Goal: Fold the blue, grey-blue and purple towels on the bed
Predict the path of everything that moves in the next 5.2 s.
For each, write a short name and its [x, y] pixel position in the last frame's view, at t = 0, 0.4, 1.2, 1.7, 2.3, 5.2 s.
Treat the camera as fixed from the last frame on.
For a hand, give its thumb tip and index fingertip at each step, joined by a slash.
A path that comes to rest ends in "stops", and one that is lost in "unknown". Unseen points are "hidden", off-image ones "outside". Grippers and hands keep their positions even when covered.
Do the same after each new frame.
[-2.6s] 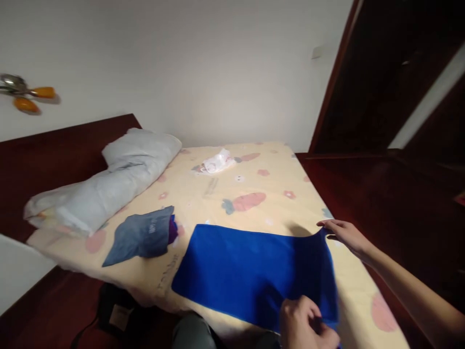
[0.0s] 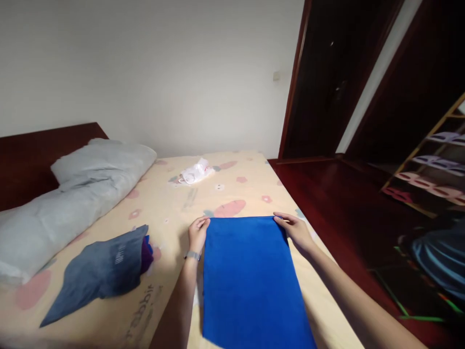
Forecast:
blue towel: [248, 276] [250, 269] [248, 286] [249, 300] [250, 296] [252, 284]
left hand: [210, 218]/[209, 218] [216, 268]/[213, 272] [202, 336]/[203, 341] outside/[242, 336] outside/[235, 333] [214, 335]/[216, 330]

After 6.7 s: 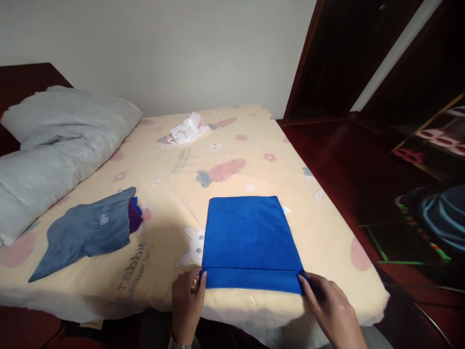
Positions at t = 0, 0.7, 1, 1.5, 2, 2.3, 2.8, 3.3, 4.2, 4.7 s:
left hand: [205, 274]/[202, 270] [240, 296]/[247, 275] [225, 298]/[223, 272] [201, 284]/[211, 270] [200, 269]/[203, 263] [204, 266]/[204, 257] [201, 257]/[204, 248] [208, 260]/[207, 253] [220, 273]/[221, 250] [200, 272]/[214, 247]
right hand: [301, 283]/[304, 277] [252, 299]/[247, 274] [275, 298]/[273, 272] [298, 294]/[291, 269] [304, 288]/[301, 268] [302, 266]/[301, 261] [300, 259]/[296, 254] [294, 262]/[296, 254] [281, 276]/[280, 250] [292, 272]/[281, 247]

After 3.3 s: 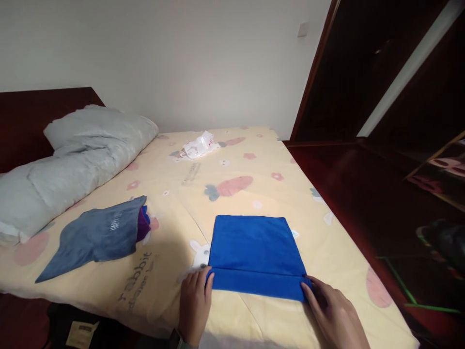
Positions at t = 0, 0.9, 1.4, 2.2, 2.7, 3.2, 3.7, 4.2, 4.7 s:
blue towel: [254, 255] [254, 255] [254, 253] [252, 252] [253, 254] [252, 253] [253, 252] [253, 251] [252, 239]
left hand: [213, 276]/[213, 268] [225, 292]/[227, 266] [204, 289]/[221, 262] [234, 280]/[236, 252] [246, 243]/[246, 224] [232, 222]/[231, 208] [217, 253]/[225, 245] [204, 274]/[215, 263] [216, 254]/[212, 241]
right hand: [305, 288]/[306, 280] [290, 303]/[288, 272] [303, 299]/[290, 270] [283, 283]/[274, 253] [258, 240]/[251, 224] [268, 226]/[263, 211] [304, 261]/[292, 246] [304, 286]/[294, 268] [296, 252]/[292, 250]

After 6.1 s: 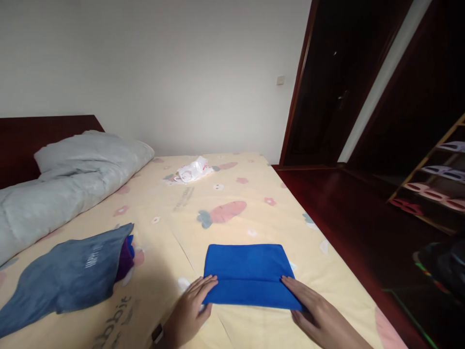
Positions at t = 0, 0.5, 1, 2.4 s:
blue towel: [248, 275] [249, 262] [249, 261] [250, 250]
left hand: [209, 301]/[220, 281] [209, 262]/[211, 254] [211, 259]/[209, 255] [212, 249]/[213, 248]
right hand: [294, 310]/[282, 281] [289, 267]/[283, 259] [284, 263]/[286, 256] [282, 256]/[278, 248]

